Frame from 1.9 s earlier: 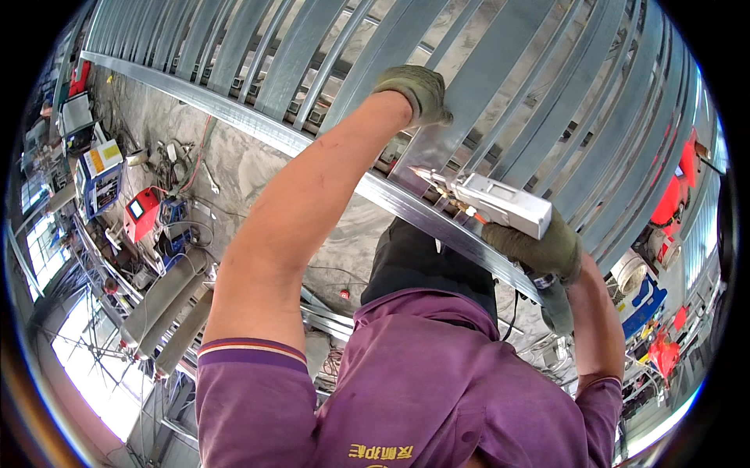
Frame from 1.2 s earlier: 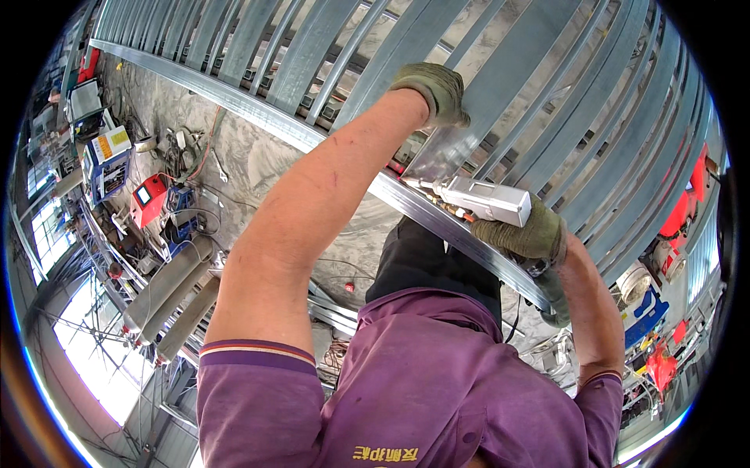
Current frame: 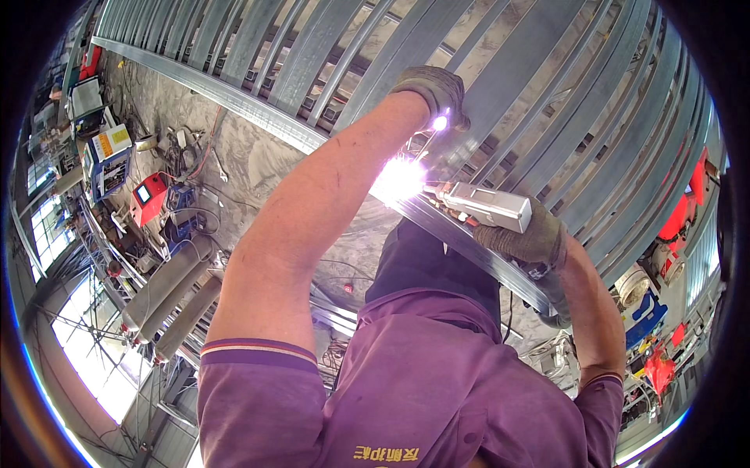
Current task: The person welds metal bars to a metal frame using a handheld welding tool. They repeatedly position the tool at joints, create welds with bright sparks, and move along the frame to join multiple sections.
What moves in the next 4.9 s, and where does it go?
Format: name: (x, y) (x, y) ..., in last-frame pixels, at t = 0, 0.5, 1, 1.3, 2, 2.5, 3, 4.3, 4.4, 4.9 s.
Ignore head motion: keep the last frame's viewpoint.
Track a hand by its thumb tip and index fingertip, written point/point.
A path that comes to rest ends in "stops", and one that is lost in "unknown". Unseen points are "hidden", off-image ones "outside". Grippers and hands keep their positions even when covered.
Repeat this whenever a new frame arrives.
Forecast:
silver handheld laser welding gun: (487, 207) (491, 208) (493, 209) (495, 211) (498, 213) (500, 215) (503, 217) (509, 222) stops
right hand: (475, 237)/(470, 207) (479, 239)/(475, 211) (481, 240)/(480, 213) (484, 241)/(481, 214) (487, 244)/(485, 215) (490, 247)/(485, 218) (492, 248)/(485, 216) (497, 251)/(491, 219) stops

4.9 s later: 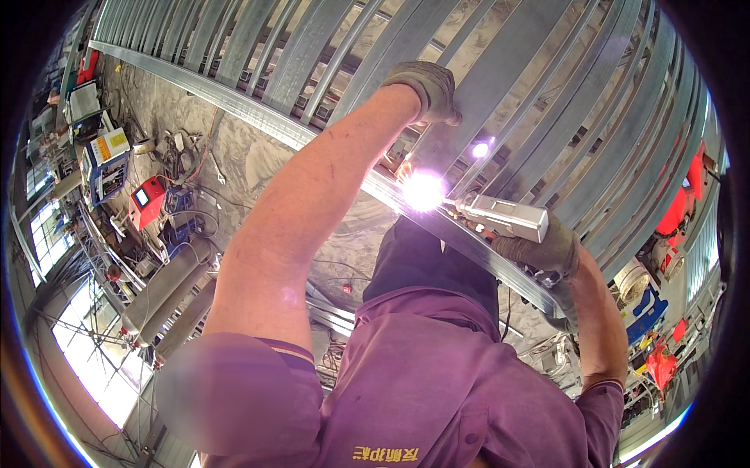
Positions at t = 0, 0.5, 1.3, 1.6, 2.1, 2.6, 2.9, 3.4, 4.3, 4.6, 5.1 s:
silver handheld laser welding gun: (506, 219) (509, 220) (524, 250) (498, 202) (465, 185) (487, 201) (482, 196) (458, 188) (472, 179) (466, 182) (465, 184)
left hand: (453, 121)/(428, 117) (453, 121)/(427, 114) (461, 118)/(433, 106) (439, 85)/(416, 74) (440, 86)/(427, 83) (447, 98)/(433, 88) (448, 99)/(429, 88) (433, 93)/(425, 93) (443, 92)/(431, 84) (433, 87)/(433, 85) (432, 87)/(432, 84)
right hand: (495, 249)/(490, 218) (498, 250)/(495, 224) (506, 281)/(507, 256) (477, 238)/(480, 209) (447, 219)/(451, 193) (471, 235)/(471, 208) (463, 232)/(460, 205) (446, 220)/(448, 190) (460, 214)/(456, 187) (453, 215)/(450, 187) (451, 216)/(452, 191)

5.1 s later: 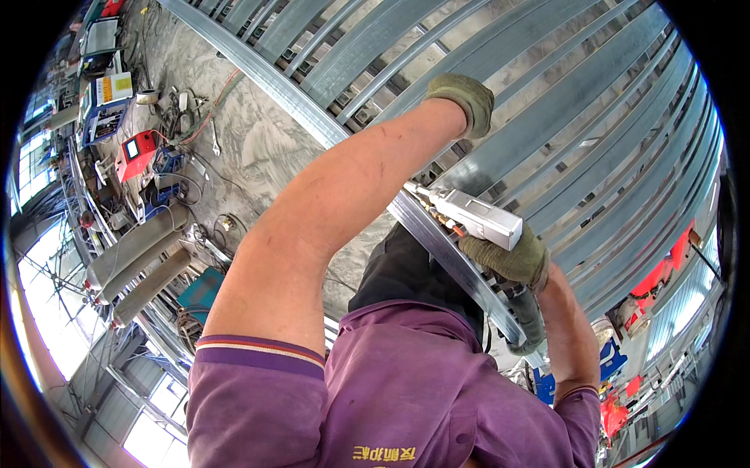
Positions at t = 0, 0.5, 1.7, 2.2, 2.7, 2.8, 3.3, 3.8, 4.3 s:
silver handheld laser welding gun: (479, 220) (477, 220) (479, 225) (499, 221) (486, 221) (487, 221) (499, 232) (485, 210) (508, 256)
left hand: (469, 120)/(467, 116) (482, 127)/(466, 114) (478, 125)/(462, 112) (479, 127)/(464, 113) (475, 121)/(468, 115) (477, 123)/(464, 116) (445, 102)/(418, 81) stops
right hand: (462, 248)/(464, 224) (462, 250)/(462, 223) (466, 253)/(467, 230) (479, 249)/(479, 219) (467, 248)/(468, 224) (468, 247)/(470, 221) (475, 260)/(479, 232) (463, 242)/(465, 211) (479, 284)/(480, 252)

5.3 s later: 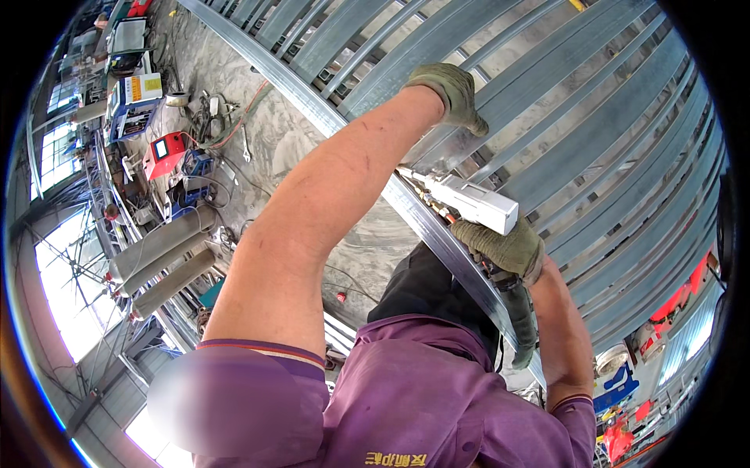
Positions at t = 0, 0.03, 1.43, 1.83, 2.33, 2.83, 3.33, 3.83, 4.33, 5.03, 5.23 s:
silver handheld laser welding gun: (475, 205) (474, 205) (476, 208) (477, 209) (479, 211) (482, 214) (485, 216) (487, 218) (489, 220) (492, 224) (494, 225)
right hand: (454, 228)/(454, 204) (453, 229)/(454, 205) (458, 234)/(458, 206) (460, 236)/(461, 208) (462, 237)/(463, 213) (466, 239)/(468, 212) (468, 243)/(471, 217) (472, 246)/(473, 214) (472, 248)/(473, 220) (476, 252)/(475, 229) (477, 252)/(478, 227)

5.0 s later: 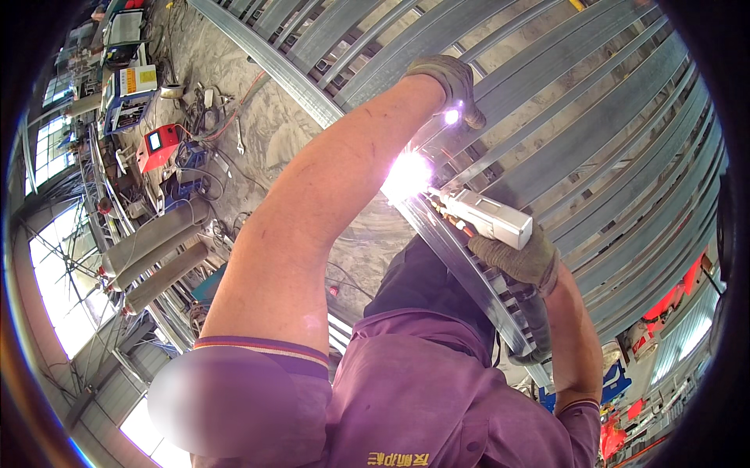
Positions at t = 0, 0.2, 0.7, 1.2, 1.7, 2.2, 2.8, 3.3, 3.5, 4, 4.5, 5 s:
silver handheld laser welding gun: (489, 218) (491, 219) (493, 222) (495, 225) (498, 207) (473, 202) (468, 203) (468, 205) (470, 206) (472, 207) (476, 208) (479, 209)
right hand: (473, 246)/(472, 223) (474, 246)/(475, 221) (476, 249)/(476, 223) (477, 255)/(476, 231) (477, 234)/(478, 207) (456, 226)/(459, 202) (451, 229)/(451, 202) (451, 232)/(451, 205) (452, 233)/(452, 205) (454, 236)/(454, 207) (458, 238)/(459, 209) (462, 237)/(463, 209)

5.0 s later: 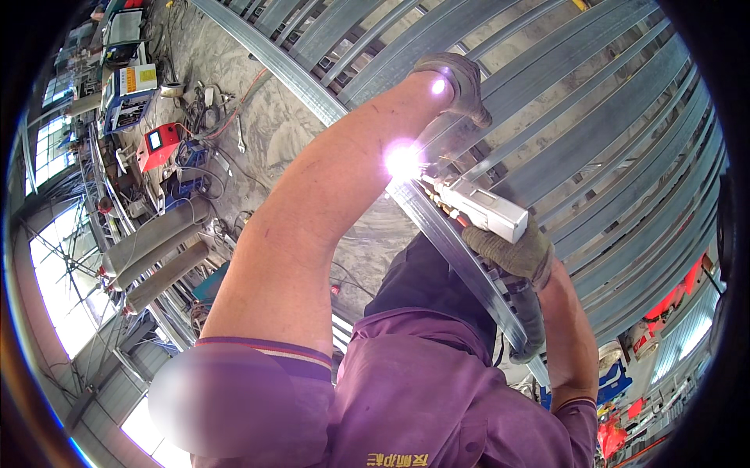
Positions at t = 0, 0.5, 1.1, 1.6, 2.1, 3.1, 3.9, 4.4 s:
silver handheld laser welding gun: (484, 208) (486, 211) (490, 215) (493, 218) (496, 221) (501, 229) (510, 258) (554, 297)
left hand: (485, 127)/(455, 100) (481, 126)/(458, 102) (483, 125)/(455, 99) (481, 126)/(458, 98) (481, 126)/(460, 97) (483, 119)/(459, 94) (464, 96)/(439, 89) (305, 242)/(298, 243)
right hand: (467, 237)/(468, 209) (469, 241)/(470, 212) (472, 244)/(472, 216) (474, 246)/(475, 221) (477, 247)/(477, 222) (482, 254)/(483, 231) (486, 275)/(493, 257) (526, 309)/(532, 294)

